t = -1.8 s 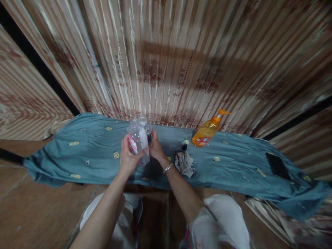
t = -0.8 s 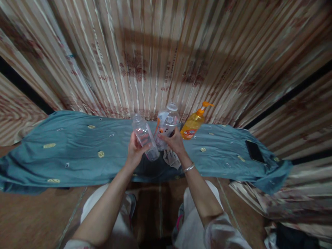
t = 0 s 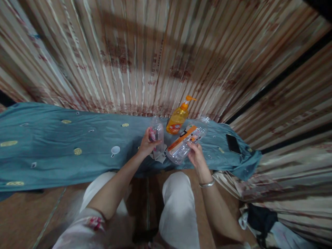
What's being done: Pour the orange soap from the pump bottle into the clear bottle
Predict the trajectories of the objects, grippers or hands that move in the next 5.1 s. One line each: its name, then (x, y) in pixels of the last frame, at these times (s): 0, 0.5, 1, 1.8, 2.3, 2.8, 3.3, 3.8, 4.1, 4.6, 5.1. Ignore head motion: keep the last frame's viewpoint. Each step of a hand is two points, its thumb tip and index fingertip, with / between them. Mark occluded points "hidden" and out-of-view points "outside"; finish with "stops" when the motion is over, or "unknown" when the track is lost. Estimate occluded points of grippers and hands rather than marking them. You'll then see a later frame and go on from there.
small clear bottle with pink label: (157, 136) (157, 135) (161, 136) (166, 138) stops
large clear bottle with orange, white and black label: (186, 141) (184, 144) (190, 145) (197, 143) (202, 144) (203, 143) (204, 142) stops
left hand: (162, 141)/(153, 128) (161, 145)/(152, 129) (164, 148)/(158, 130) (166, 149)/(161, 130) stops
right hand: (187, 142)/(188, 142) (184, 145)/(184, 141) (185, 154)/(189, 138) (196, 152)/(197, 132) (199, 152)/(201, 129) (202, 152)/(202, 131) (203, 151)/(202, 129) (204, 151)/(202, 131) stops

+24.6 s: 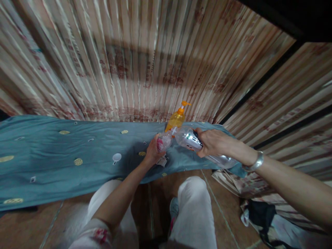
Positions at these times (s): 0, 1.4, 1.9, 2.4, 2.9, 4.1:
left hand: (164, 152)/(159, 134) (164, 152)/(159, 133) (169, 151)/(161, 134) (172, 144)/(162, 130) (169, 146)/(165, 132) (168, 148)/(164, 133)

